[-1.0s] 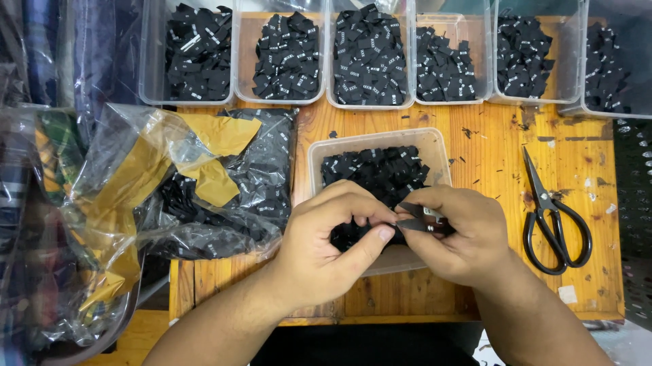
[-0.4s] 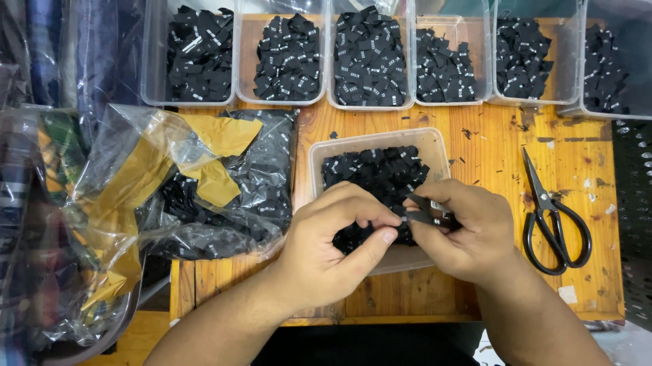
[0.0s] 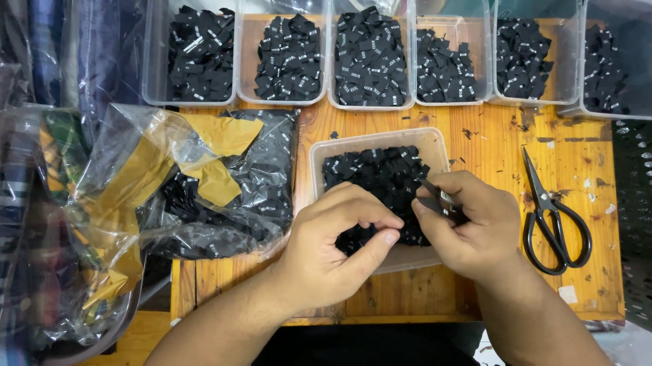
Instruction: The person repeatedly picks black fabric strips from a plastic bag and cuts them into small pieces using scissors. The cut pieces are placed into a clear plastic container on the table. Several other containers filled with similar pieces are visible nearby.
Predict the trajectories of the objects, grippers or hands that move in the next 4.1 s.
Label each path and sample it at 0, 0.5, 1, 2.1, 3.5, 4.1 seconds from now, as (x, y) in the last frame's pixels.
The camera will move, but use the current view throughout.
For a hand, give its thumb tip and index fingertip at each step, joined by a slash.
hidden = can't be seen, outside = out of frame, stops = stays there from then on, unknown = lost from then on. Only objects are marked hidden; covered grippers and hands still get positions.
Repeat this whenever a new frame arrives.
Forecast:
small black thread snips: (440, 202) (437, 204) (437, 203) (506, 155) (475, 158) (469, 168)
black fabric label strip: (419, 195) (418, 194) (418, 194) (470, 142) hidden hidden
left hand: (394, 230)/(400, 227) (396, 232)/(399, 229) (396, 231)/(399, 228) (363, 194)/(360, 175) (317, 182)/(326, 197) (317, 205)/(322, 212)
right hand: (421, 202)/(425, 193) (418, 203)/(420, 198) (419, 203)/(420, 201) (481, 154)/(487, 151) (456, 151)/(449, 144) (449, 162)/(444, 153)

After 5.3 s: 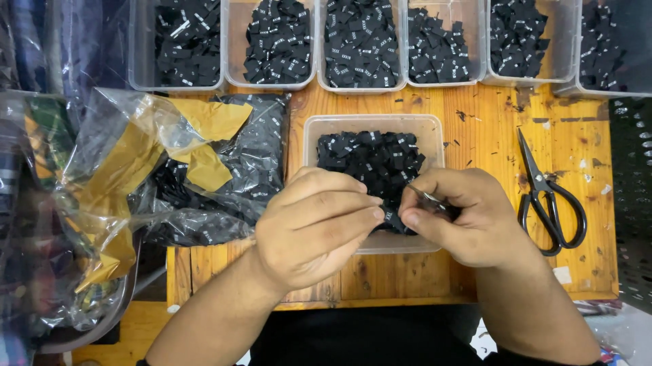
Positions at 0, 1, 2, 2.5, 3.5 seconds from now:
small black thread snips: (435, 203) (423, 204) (439, 192) (445, 190) (400, 203)
black fabric label strip: hidden (388, 204) (392, 196) (387, 184) (361, 197)
left hand: (379, 215)/(381, 215) (383, 208)/(379, 204) (381, 204)/(381, 203) (362, 191)/(375, 181) (359, 202)/(345, 171)
right hand: (405, 214)/(408, 216) (394, 217)/(396, 210) (405, 195)/(401, 189) (413, 188)/(410, 182) (397, 216)/(376, 193)

